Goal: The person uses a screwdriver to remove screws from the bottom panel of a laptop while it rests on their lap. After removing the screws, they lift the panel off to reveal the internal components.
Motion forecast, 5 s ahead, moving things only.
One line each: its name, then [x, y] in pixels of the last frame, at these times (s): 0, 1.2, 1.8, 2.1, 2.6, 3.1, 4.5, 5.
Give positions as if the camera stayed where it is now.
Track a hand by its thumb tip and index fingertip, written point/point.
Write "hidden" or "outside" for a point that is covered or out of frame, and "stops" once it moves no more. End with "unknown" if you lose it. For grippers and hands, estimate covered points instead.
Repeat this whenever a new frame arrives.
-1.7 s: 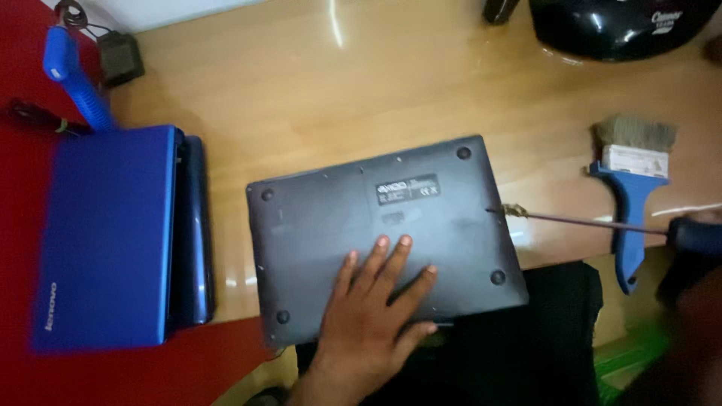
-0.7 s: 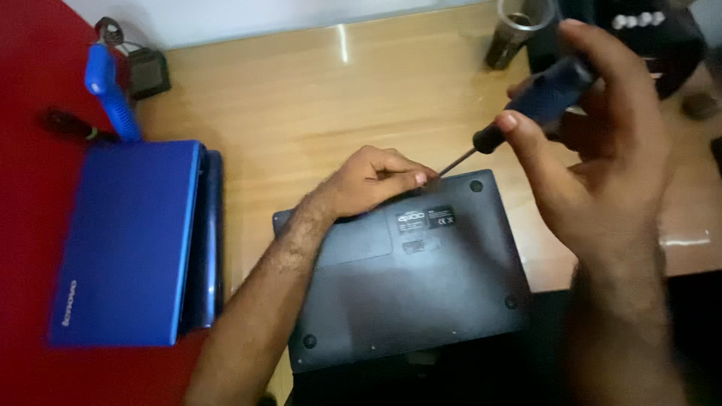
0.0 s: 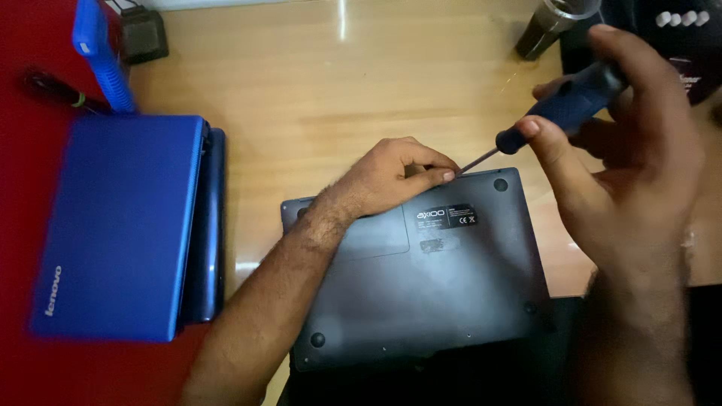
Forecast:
blue-handled screwdriver: [510, 141] [477, 147] [513, 136] [489, 139] [495, 141] [475, 146] [498, 141] [498, 159]
left hand: [449, 179]/[460, 177] [472, 184]/[460, 171] [473, 184]/[484, 166] [475, 189]/[468, 173] [471, 189]/[467, 167] [468, 179]/[476, 159] [471, 179]/[472, 163] [467, 182]/[479, 168]
right hand: [524, 127]/[597, 40] [469, 129]/[531, 40] [484, 126]/[522, 44] [456, 137]/[526, 51] [452, 138]/[521, 47] [480, 132]/[539, 29] [518, 135]/[555, 128] [492, 165]/[548, 145]

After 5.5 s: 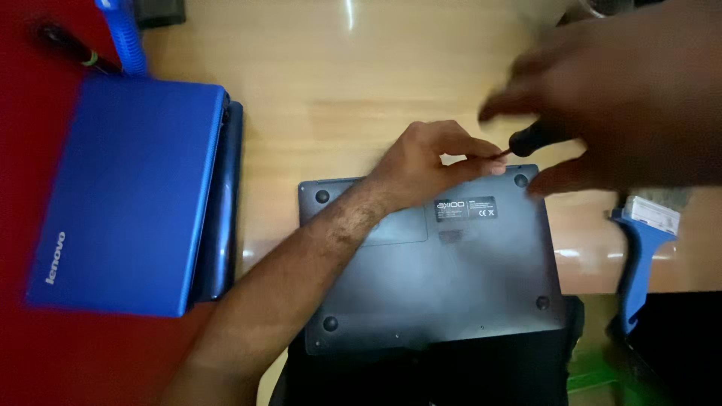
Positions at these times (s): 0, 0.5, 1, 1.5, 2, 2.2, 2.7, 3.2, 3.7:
blue-handled screwdriver: [522, 143] [514, 143] [499, 146] [510, 150] [522, 155] [527, 156] [534, 131] [513, 128] [514, 146]
left hand: [496, 176]/[504, 153] [491, 171]/[505, 159] [498, 170]/[508, 160] [494, 170]/[510, 165] [498, 176]/[498, 163] [502, 186]/[504, 167] [493, 167]/[509, 169] [493, 160]/[505, 148] [499, 183]/[489, 166]
right hand: [538, 169]/[510, 131] [535, 159]/[507, 132] [555, 161]/[512, 140] [568, 154]/[513, 149] [555, 155]/[507, 146] [532, 159]/[548, 138] [530, 102]/[593, 141] [543, 119]/[501, 120] [533, 190]/[500, 145]

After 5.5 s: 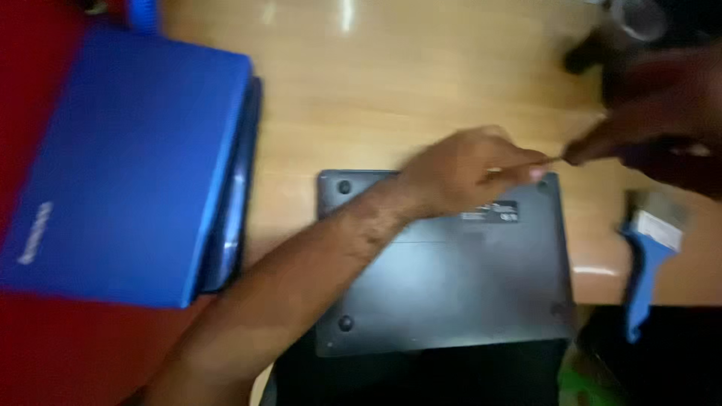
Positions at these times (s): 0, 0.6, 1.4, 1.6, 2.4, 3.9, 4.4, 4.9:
blue-handled screwdriver: [572, 156] [602, 153] [598, 150] [589, 143] [579, 137] [684, 180] [694, 182] [711, 186]
left hand: [544, 179]/[561, 168] [551, 179]/[562, 168] [552, 182]/[556, 172] [550, 180]/[553, 169] [555, 182]/[546, 171] [486, 182]/[496, 188] [488, 175]/[486, 189] [483, 175]/[485, 186]
right hand: [652, 167]/[582, 154] [602, 178]/[582, 109] [626, 170]/[592, 155] [581, 134]/[634, 123] [602, 147]/[621, 68] [681, 113]/[673, 106] unknown

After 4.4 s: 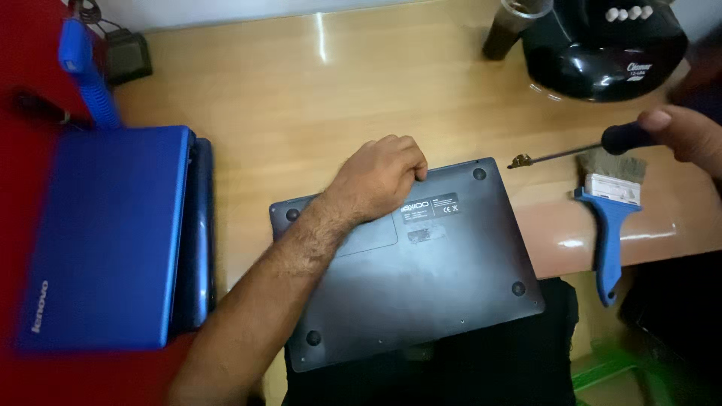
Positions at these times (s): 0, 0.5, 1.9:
blue-handled screwdriver: [615, 131] [596, 135] [586, 129]

